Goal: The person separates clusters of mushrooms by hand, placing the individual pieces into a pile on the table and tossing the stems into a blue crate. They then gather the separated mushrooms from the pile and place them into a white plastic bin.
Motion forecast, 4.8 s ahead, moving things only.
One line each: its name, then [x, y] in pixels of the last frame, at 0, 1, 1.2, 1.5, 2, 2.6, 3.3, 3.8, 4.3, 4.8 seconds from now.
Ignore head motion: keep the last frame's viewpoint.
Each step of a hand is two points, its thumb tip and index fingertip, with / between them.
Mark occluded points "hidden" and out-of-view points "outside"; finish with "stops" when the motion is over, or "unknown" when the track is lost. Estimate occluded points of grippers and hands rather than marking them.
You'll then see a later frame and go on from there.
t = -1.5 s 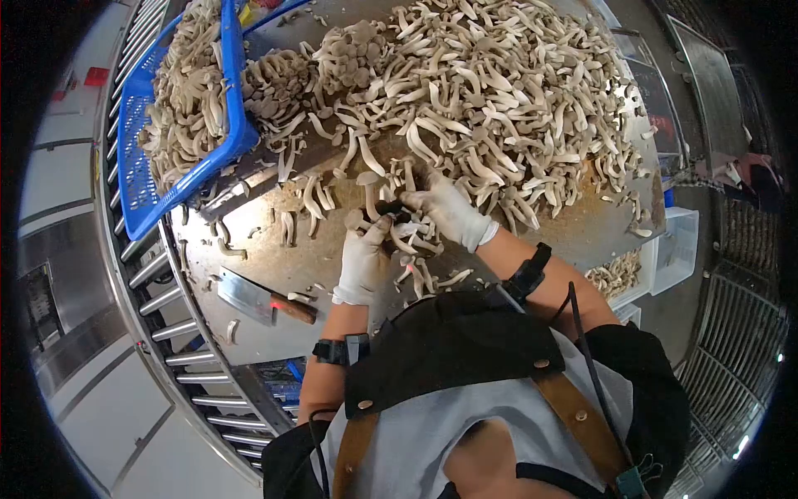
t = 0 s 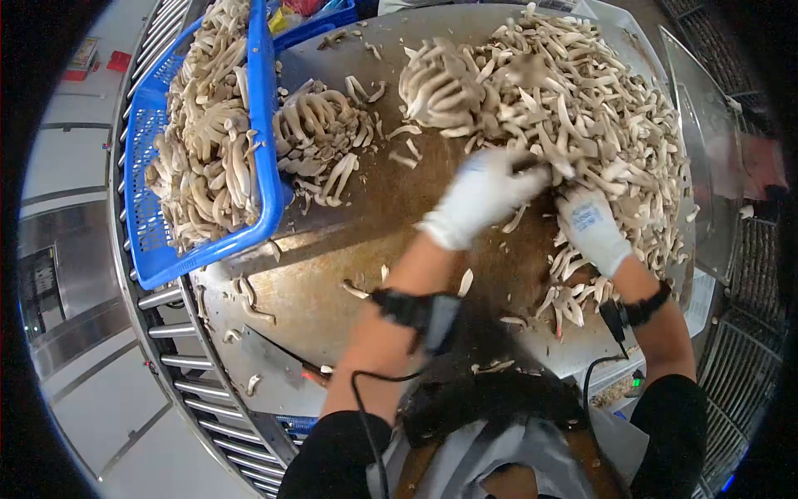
large round mushroom cluster: [440, 85] [503, 278] [476, 326] [551, 385] [521, 489] [524, 493] [505, 345] [500, 377] [504, 369] [490, 313]
heap of separated mushrooms: [586, 131] [594, 174] stops
left hand: [539, 162]/[511, 132] [433, 299]/[475, 244] [421, 353]/[455, 283] [475, 416]/[495, 348] [445, 440]/[454, 382] [454, 449]/[441, 401] [498, 390]/[501, 365] [474, 378]/[473, 364] [493, 385]/[491, 370] [492, 326]/[491, 311]
right hand: [561, 223]/[562, 211] [589, 308]/[584, 273] [645, 336]/[647, 319] [584, 427]/[629, 387] [568, 488]/[597, 474] outside [507, 322]/[511, 297] [505, 385]/[511, 350] [513, 366]/[523, 330] [494, 328]/[500, 308]

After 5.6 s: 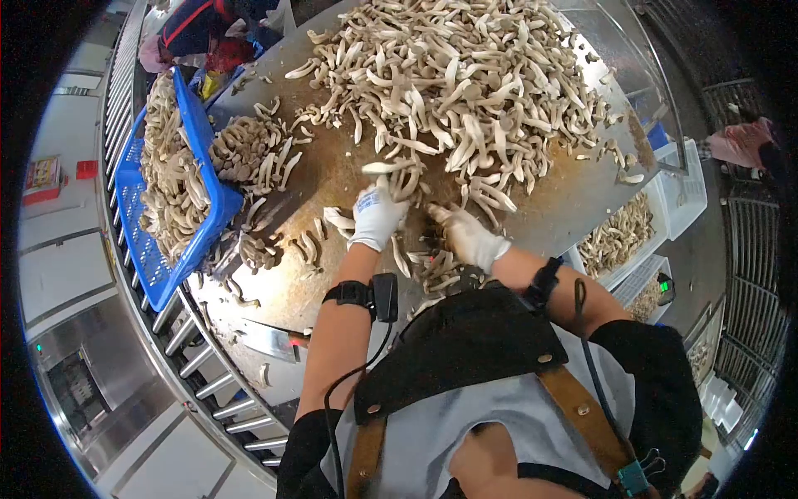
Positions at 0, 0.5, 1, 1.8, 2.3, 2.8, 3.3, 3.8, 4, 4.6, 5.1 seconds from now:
large round mushroom cluster: [399, 181] [395, 199] [395, 204] [398, 220] [386, 214] hidden hidden hidden hidden hidden hidden
small mushroom cluster: [257, 251] [257, 251] [257, 251] [257, 251] [257, 251] [257, 251] [257, 251] [257, 251] [251, 252] [350, 184] [368, 213]
heap of separated mushrooms: [455, 85] [455, 85] [455, 85] [455, 85] [455, 85] [455, 85] [452, 101] [436, 112] [425, 80] [456, 73] [456, 73]
left hand: [406, 202]/[381, 177] [396, 207]/[390, 192] [393, 223]/[387, 213] [403, 231]/[418, 221] [394, 229]/[406, 229] [388, 265]/[374, 245] [426, 237]/[396, 208] [365, 205]/[341, 182] [238, 239]/[220, 247] [313, 234]/[319, 217] [380, 246]/[369, 227]
right hand: [434, 198]/[431, 199] [405, 211]/[412, 186] [407, 213]/[406, 194] [421, 239]/[407, 223] [398, 217]/[393, 207] [434, 222]/[440, 191] [463, 163]/[459, 145] [398, 264]/[399, 264] [400, 130]/[392, 132] [358, 201]/[363, 167] [391, 230]/[387, 201]

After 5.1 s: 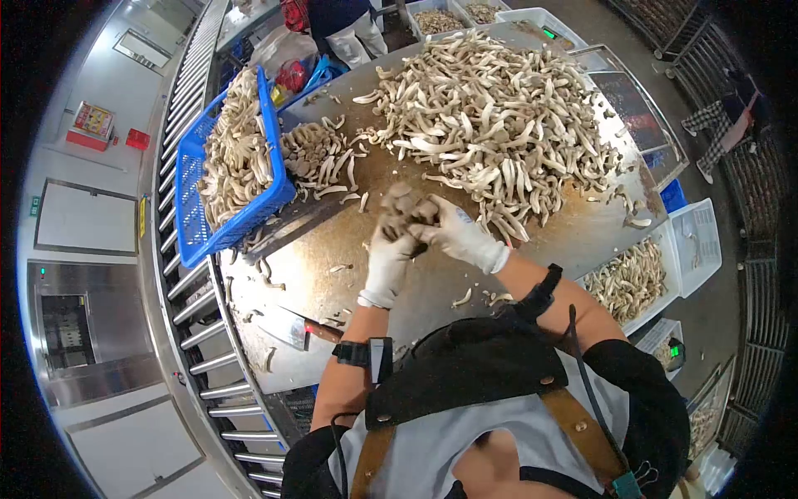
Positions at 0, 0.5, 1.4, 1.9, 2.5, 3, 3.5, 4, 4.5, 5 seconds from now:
wide grey-capped mushroom cluster: [315, 152] [315, 152] [315, 152] [315, 152] [320, 148] [387, 200] [444, 275] [438, 250] [444, 261] [460, 240]
small mushroom cluster: [405, 210] [421, 215] [426, 204] hidden hidden hidden hidden hidden hidden hidden
left hand: [412, 228]/[406, 214] [423, 232]/[422, 217] [399, 204]/[404, 201] [396, 182]/[369, 165] [313, 124]/[304, 129] [367, 188]/[363, 185] [425, 299]/[409, 265] [451, 274]/[439, 242] [464, 278]/[440, 249] [493, 260]/[481, 237]
right hand: [422, 224]/[422, 203] [438, 210]/[425, 207] [428, 185]/[433, 163] [419, 209]/[419, 209] [384, 153]/[386, 143] [388, 202]/[397, 193] [464, 275]/[459, 243] [456, 233]/[449, 220] [468, 270]/[460, 260] [506, 245]/[499, 234]

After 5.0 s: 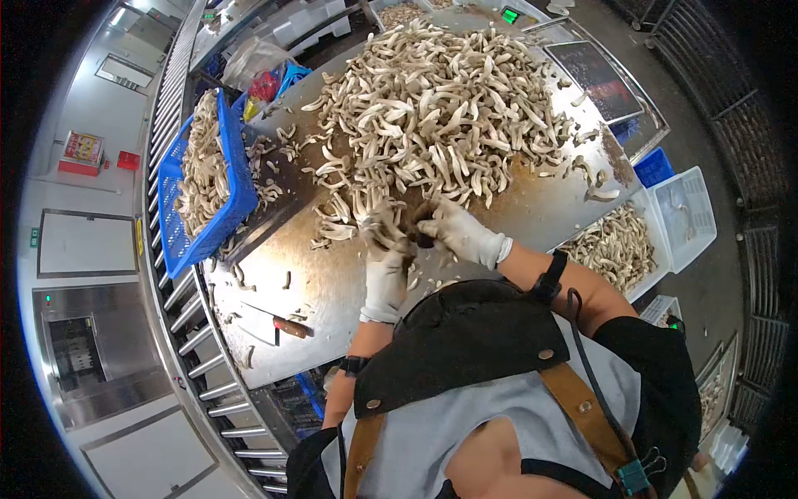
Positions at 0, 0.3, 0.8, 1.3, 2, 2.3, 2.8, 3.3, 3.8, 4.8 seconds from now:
wide grey-capped mushroom cluster: [387, 231] [406, 218] [411, 211] [421, 213] [447, 192] hidden hidden hidden hidden hidden
left hand: [412, 248]/[401, 226] [424, 230]/[413, 210] [419, 219]/[413, 204] [424, 227]/[420, 211] [430, 229]/[430, 216] [404, 202]/[371, 188] [391, 203]/[387, 183] [424, 197]/[416, 182] [441, 220]/[437, 207] [419, 186]/[418, 177]
right hand: [414, 232]/[413, 222] [431, 210]/[429, 200] [435, 204]/[428, 191] [438, 215]/[431, 200] [446, 210]/[440, 182] [466, 170]/[476, 143] [407, 188]/[405, 177] [438, 200]/[433, 176] [439, 202]/[432, 181] [431, 189]/[426, 173]

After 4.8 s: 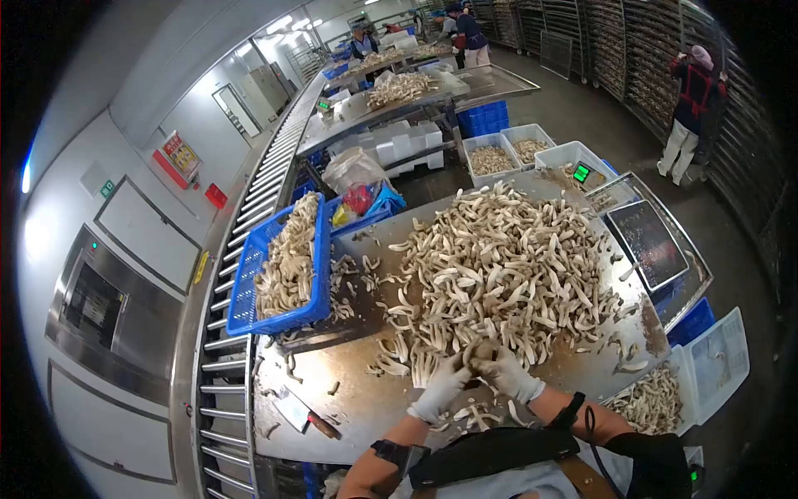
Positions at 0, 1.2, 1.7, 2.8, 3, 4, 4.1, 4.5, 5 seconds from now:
left hand: [469, 358]/[471, 348] [473, 380]/[470, 355] [471, 387]/[466, 369] [483, 391]/[484, 380] [472, 385]/[473, 373] [470, 363]/[475, 362] [465, 364]/[471, 362] [465, 363]/[467, 362] [441, 350]/[437, 339]
right hand: [478, 361]/[478, 346] [469, 374]/[466, 359] [474, 382]/[472, 367] [481, 378]/[477, 367] [486, 372]/[484, 359] [479, 360]/[485, 351] [476, 359]/[481, 345] [475, 366]/[469, 351] [471, 344]/[479, 332]

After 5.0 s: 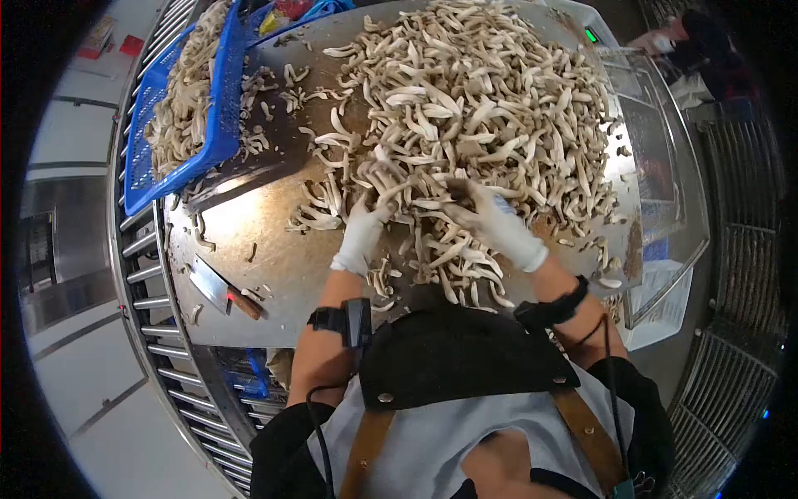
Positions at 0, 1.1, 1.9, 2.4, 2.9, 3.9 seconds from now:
heap of separated mushrooms: [480, 122] [480, 122] [480, 122] [480, 122] [480, 122] [513, 133]
left hand: [391, 209]/[385, 190] [332, 216]/[298, 218] [433, 255]/[430, 239] [424, 282]/[426, 265] [378, 262]/[380, 241] [417, 207]/[416, 161]
right hand: [442, 218]/[451, 194] [589, 308]/[592, 281] [439, 243]/[435, 233] [442, 272]/[442, 237] [477, 218]/[477, 195] [492, 268]/[492, 261]

